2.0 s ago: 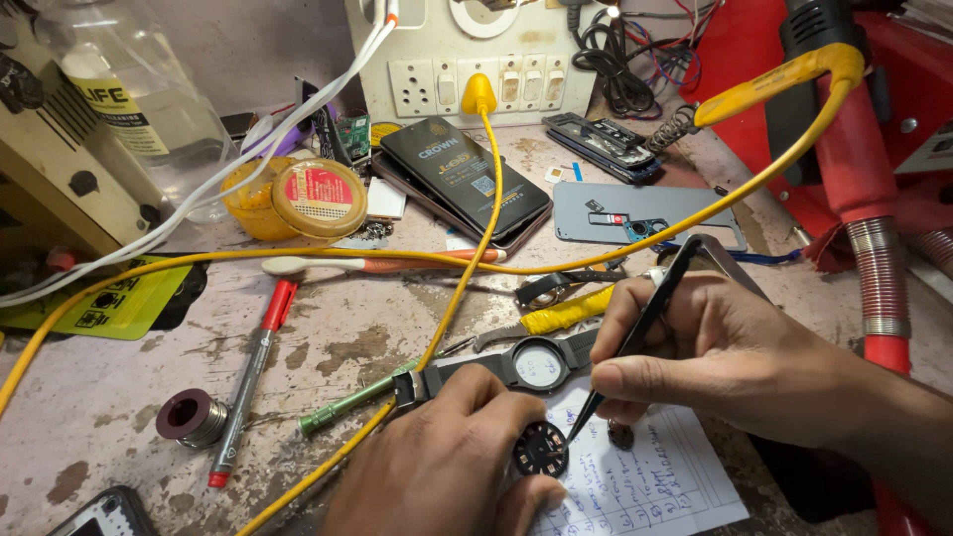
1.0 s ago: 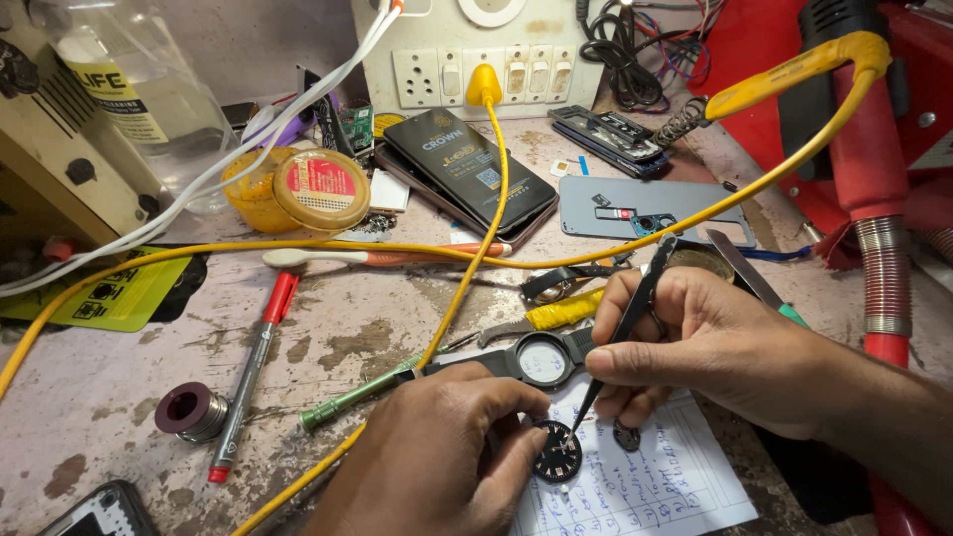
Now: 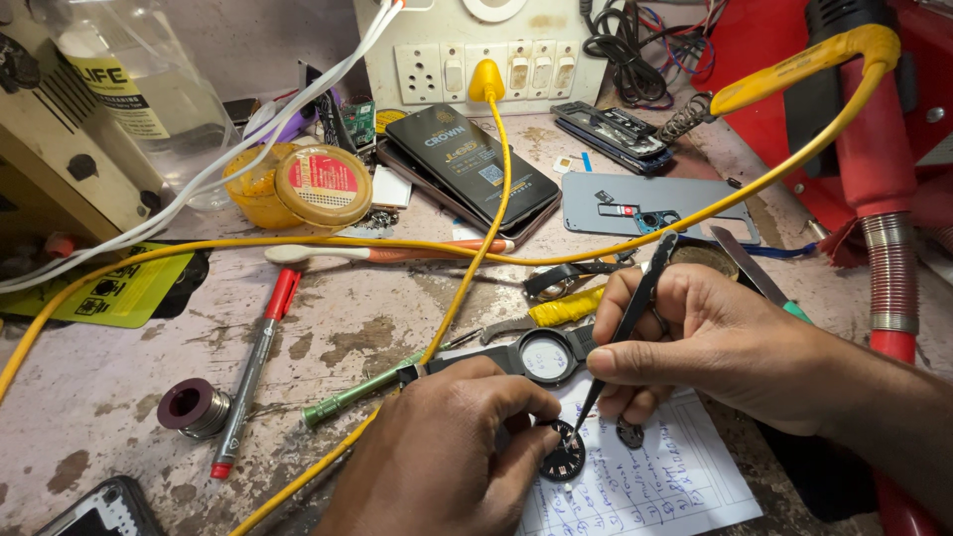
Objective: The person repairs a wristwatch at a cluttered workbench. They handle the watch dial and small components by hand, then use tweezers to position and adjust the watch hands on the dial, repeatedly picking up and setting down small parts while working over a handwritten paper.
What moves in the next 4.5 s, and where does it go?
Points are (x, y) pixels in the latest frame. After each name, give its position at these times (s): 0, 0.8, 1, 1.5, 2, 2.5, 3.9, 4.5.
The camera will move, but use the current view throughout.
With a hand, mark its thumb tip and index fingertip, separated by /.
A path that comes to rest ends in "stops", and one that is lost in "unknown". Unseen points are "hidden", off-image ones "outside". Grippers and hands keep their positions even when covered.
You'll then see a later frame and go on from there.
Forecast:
black tweezers: (628, 326) (656, 299) (719, 284) (671, 283) (657, 280) (615, 345) (577, 433) (577, 430)
left hand: (545, 448)/(546, 422) (541, 435)/(548, 417) (522, 484)/(554, 411) (550, 491)/(542, 417) (526, 492)/(547, 397) (537, 484)/(533, 413) unknown
right hand: (609, 350)/(605, 344) (627, 329)/(618, 317) (658, 319)/(629, 298) (715, 309)/(642, 241) (677, 306)/(638, 249) (666, 375)/(638, 335) (654, 476)/(595, 428) (653, 477)/(590, 427)

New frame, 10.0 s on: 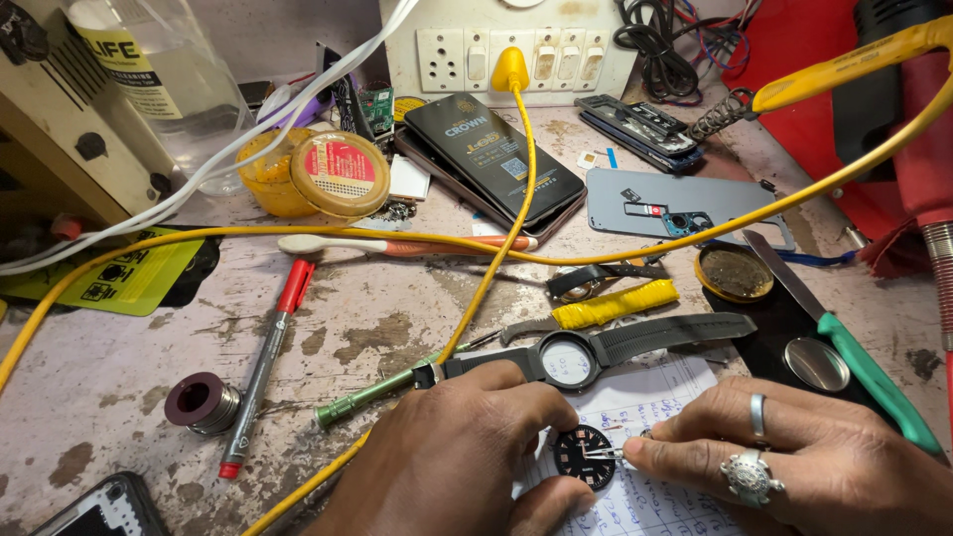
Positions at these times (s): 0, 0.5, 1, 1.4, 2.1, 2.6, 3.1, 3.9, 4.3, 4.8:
right hand: (704, 497)/(636, 453) (711, 498)/(636, 452) (715, 501)/(639, 455) (716, 500)/(633, 455) (713, 491)/(641, 453) (704, 488)/(641, 444) (701, 480)/(637, 444) (698, 472)/(639, 444) (694, 468)/(638, 442) (697, 491)/(635, 449)

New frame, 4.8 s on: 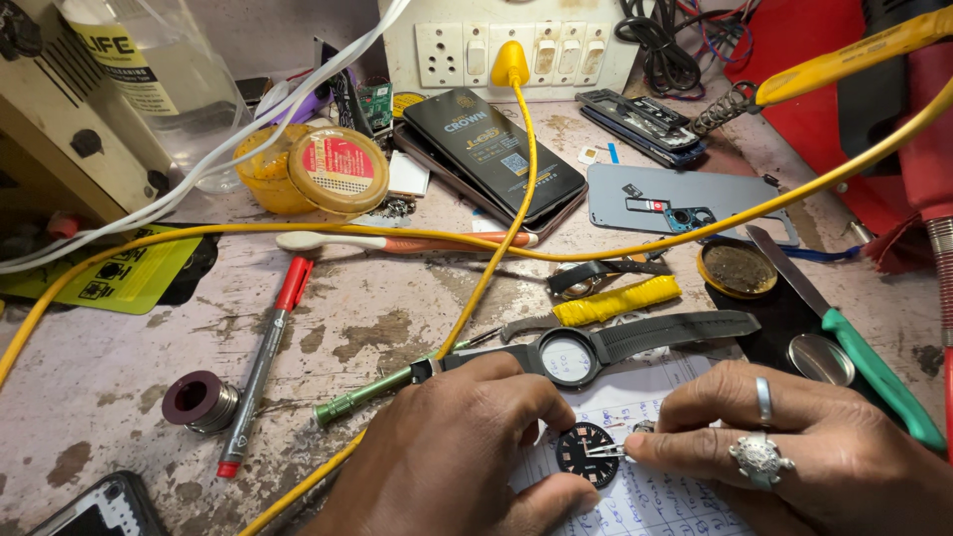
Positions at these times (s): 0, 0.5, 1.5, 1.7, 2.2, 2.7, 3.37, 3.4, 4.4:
black tweezers: (618, 450) (619, 449) (627, 446) (647, 386) (688, 393) (681, 425) (672, 432) (672, 432) (743, 437)
black watch dial: (587, 456) (589, 455) (590, 462) (596, 458) (596, 458) (595, 467) (602, 469) (602, 469) (607, 479)
left hand: (581, 504)/(558, 436) (583, 505)/(558, 440) (583, 511)/(561, 442) (591, 504)/(556, 443) (608, 489)/(573, 408) (612, 524)/(579, 424) (575, 457)/(583, 424) (573, 456)/(583, 423) (636, 435)/(620, 435)
right hand: (701, 490)/(637, 448) (711, 500)/(641, 449) (698, 483)/(642, 442) (704, 431)/(665, 396) (728, 428)/(703, 397) (715, 451)/(691, 424) (716, 450)/(696, 427) (715, 450)/(696, 427) (724, 454)/(702, 443)

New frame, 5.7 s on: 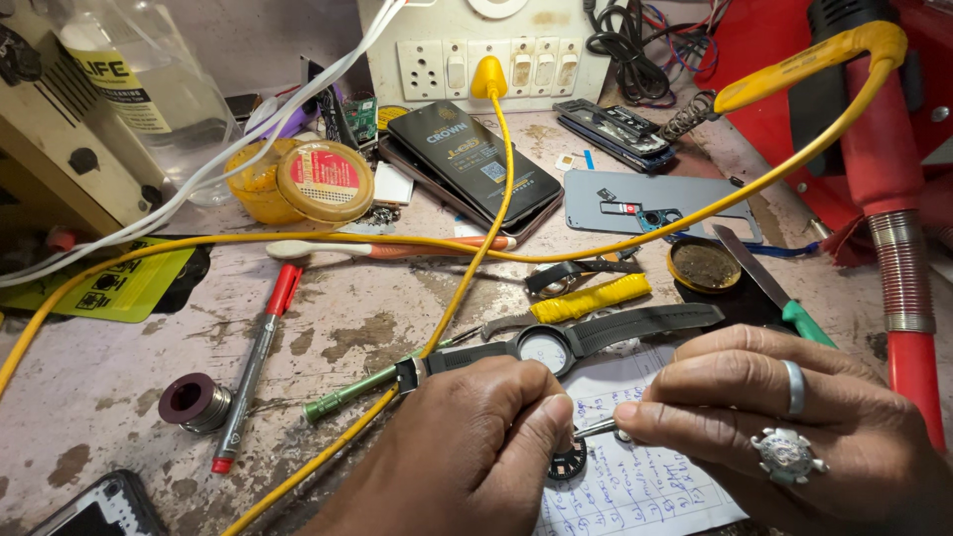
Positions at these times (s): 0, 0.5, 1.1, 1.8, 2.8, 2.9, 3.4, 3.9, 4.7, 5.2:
black tweezers: (608, 427) (604, 429) (601, 425) (574, 427) (573, 428) (574, 428) (575, 428) (577, 419) (580, 413) (589, 404)
black watch dial: (566, 456) (566, 456) (566, 456) (547, 445) stops
tiny copper watch hand: (575, 433) (570, 438) (565, 433) (547, 431) stops
left hand: (558, 411)/(552, 429) (557, 413)/(545, 427) (549, 404)/(540, 403) (545, 487)/(528, 375) (539, 483)/(525, 383) (538, 484)/(525, 383) (541, 486)/(524, 386) (541, 484)/(527, 384) (528, 482)/(524, 376) (569, 507)/(514, 403)
right hand: (658, 447)/(634, 418) (655, 447)/(631, 419) (661, 451)/(622, 415) (629, 479)/(586, 423) (623, 477)/(584, 426) (622, 477)/(585, 428) (623, 472)/(585, 427) (637, 464)/(601, 410) (628, 446)/(598, 402) (625, 430)/(592, 388)

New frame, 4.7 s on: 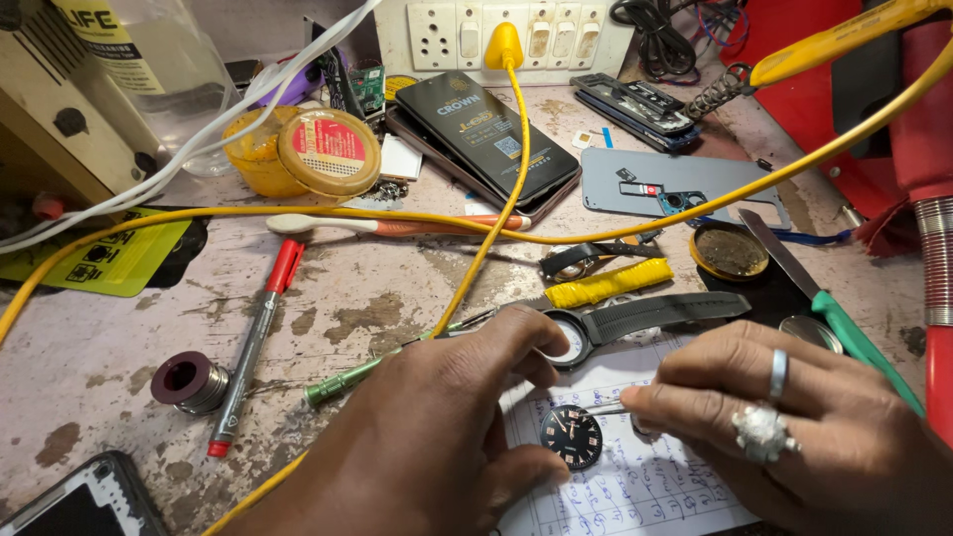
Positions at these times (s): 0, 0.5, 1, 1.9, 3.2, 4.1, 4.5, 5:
black tweezers: (614, 408) (622, 397) (610, 412) (620, 412) (634, 401) (639, 407) (637, 409) (635, 415)
black watch dial: (570, 438) (570, 438) (582, 444) (584, 445) (589, 448) (591, 451) (593, 456) (594, 458)
left hand: (555, 483)/(550, 365) (599, 510)/(536, 393) (597, 505)/(548, 413) (593, 501)/(554, 404) (565, 433)/(547, 420) (538, 435)/(541, 427) (525, 436)/(524, 426) (535, 436)/(527, 427)
right hand: (668, 446)/(636, 397) (661, 427)/(626, 380) (685, 451)/(624, 398) (691, 450)/(624, 396) (666, 425)/(631, 382) (671, 432)/(636, 388) (671, 437)/(637, 390) (682, 441)/(648, 399)

